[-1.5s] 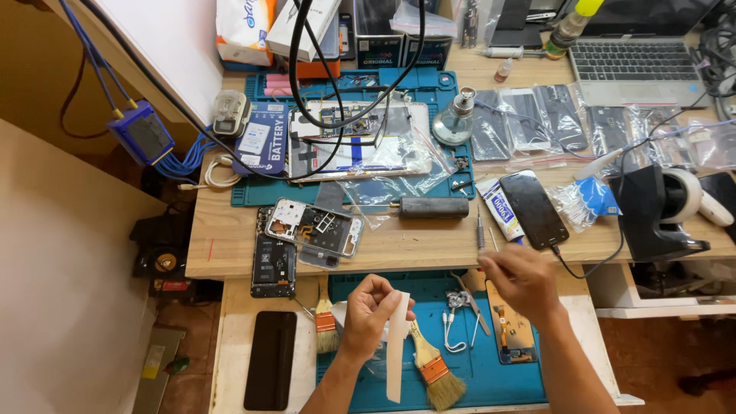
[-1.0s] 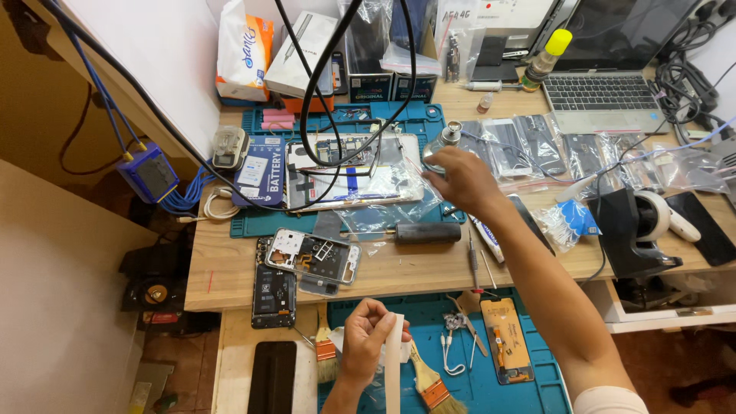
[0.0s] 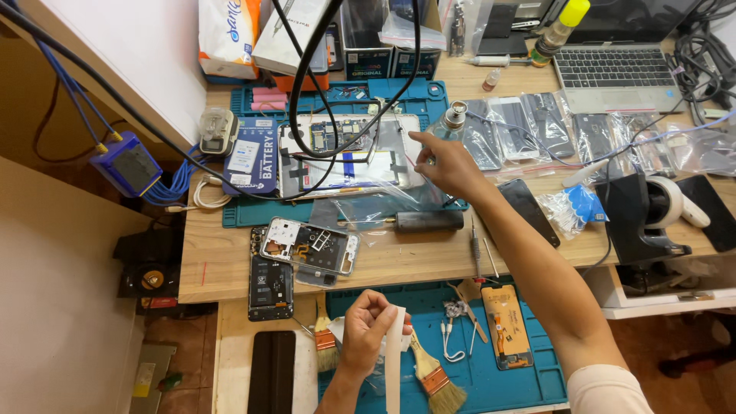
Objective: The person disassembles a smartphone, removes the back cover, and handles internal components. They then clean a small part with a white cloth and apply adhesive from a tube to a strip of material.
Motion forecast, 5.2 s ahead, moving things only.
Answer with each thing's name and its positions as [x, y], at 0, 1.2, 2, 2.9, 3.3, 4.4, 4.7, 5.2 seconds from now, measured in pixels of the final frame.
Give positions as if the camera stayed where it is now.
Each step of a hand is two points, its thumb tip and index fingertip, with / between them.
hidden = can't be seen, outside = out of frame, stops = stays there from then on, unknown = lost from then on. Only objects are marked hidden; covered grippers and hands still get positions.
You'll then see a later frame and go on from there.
clear plastic zip bag: [393, 193] [415, 156] [407, 164] stops
left hand: [396, 314]/[391, 316] [398, 318]/[392, 319] [375, 309]/[368, 309] [414, 324]/[409, 323] stops
right hand: [422, 173]/[412, 140] [456, 133]/[456, 134] [434, 332]/[423, 319] [483, 217]/[475, 212] [445, 173]/[426, 176] [475, 169]/[468, 168] [475, 177]/[466, 173] [462, 179]/[465, 178]

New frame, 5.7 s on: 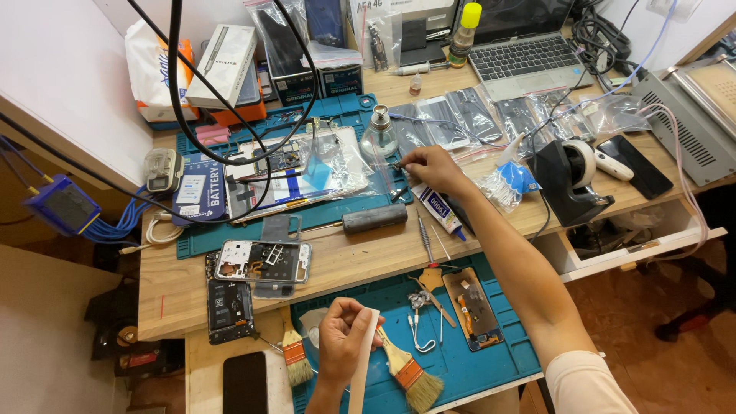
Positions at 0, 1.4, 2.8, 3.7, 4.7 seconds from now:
right hand: [409, 173]/[402, 172] [403, 183]/[396, 168] [406, 193]/[408, 199] [402, 192]/[400, 182] [406, 189]/[410, 186]

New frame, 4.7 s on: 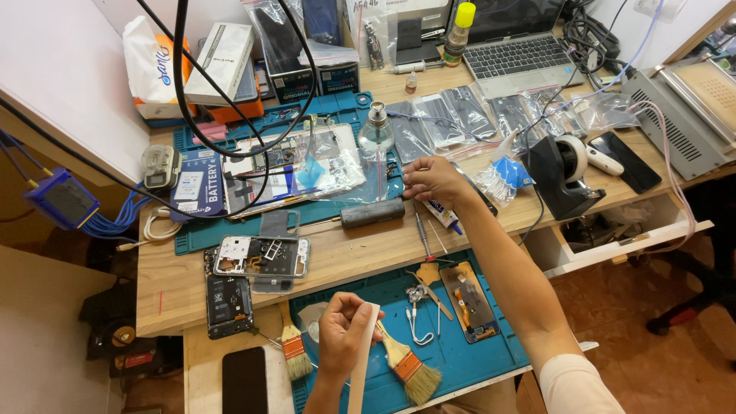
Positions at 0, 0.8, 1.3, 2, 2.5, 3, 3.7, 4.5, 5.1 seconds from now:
long pale adhesive strip: [361, 360] [361, 360] [361, 363] [361, 363] [360, 360] [365, 351] [379, 338] stops
small thin metal blade: hidden hidden [398, 182] [395, 175] [405, 197] [395, 287] [385, 297] stops
left hand: [369, 311]/[368, 314] [369, 312]/[368, 315] [369, 313]/[366, 314] [369, 314]/[366, 315] [368, 310]/[365, 313] [373, 312]/[365, 303] [382, 305]/[381, 301] stops
right hand: [403, 184]/[407, 181] [401, 184]/[409, 181] [399, 182]/[408, 183] [399, 184]/[396, 179] [408, 192]/[413, 191] [400, 295]/[409, 289] [399, 297]/[395, 295] [390, 300]/[387, 296] [390, 299]/[387, 299]

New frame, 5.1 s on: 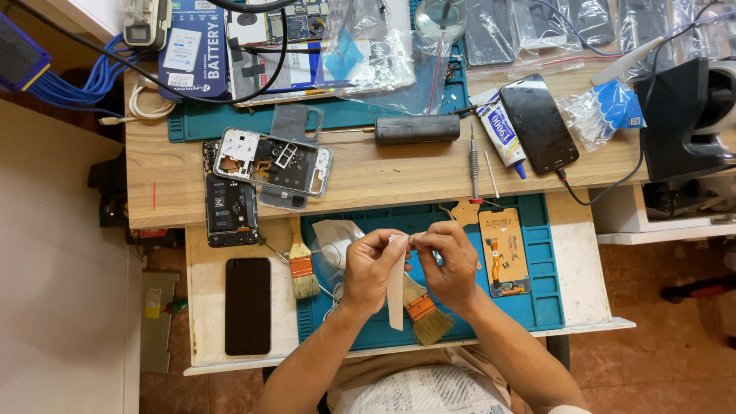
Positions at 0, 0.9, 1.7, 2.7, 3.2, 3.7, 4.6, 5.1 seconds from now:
long pale adhesive strip: [396, 283] [395, 287] [393, 291] [395, 287] [397, 292] [394, 300] stops

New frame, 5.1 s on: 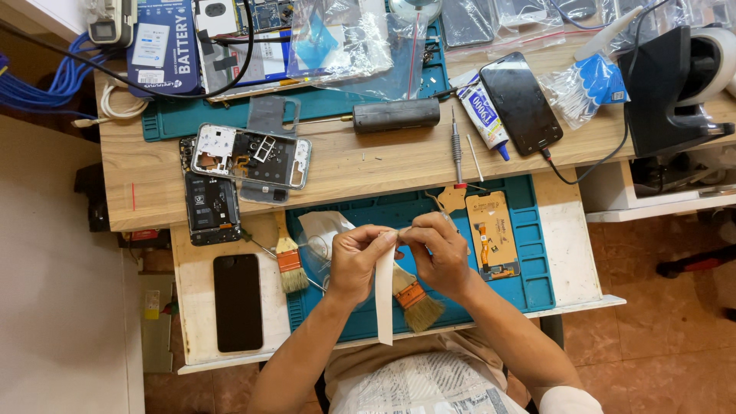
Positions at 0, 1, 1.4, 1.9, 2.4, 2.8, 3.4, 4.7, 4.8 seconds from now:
long pale adhesive strip: [384, 287] [379, 290] [376, 296] [375, 295] [375, 299] [377, 298] [393, 275] [331, 219] [332, 225]

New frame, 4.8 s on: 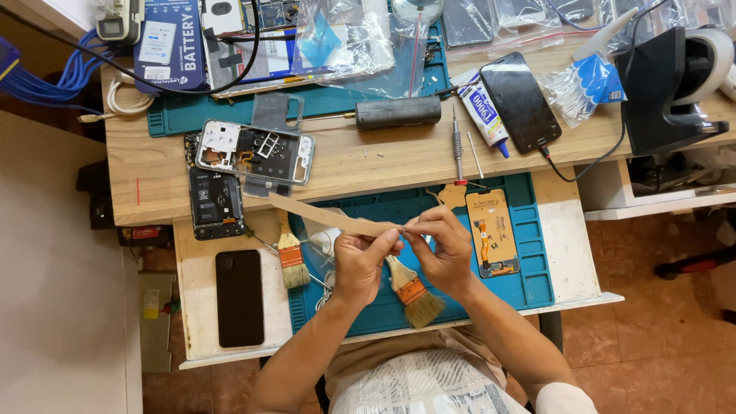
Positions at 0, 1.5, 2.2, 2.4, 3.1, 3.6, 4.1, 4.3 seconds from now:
left hand: [398, 239]/[396, 235] [397, 236]/[386, 226] stops

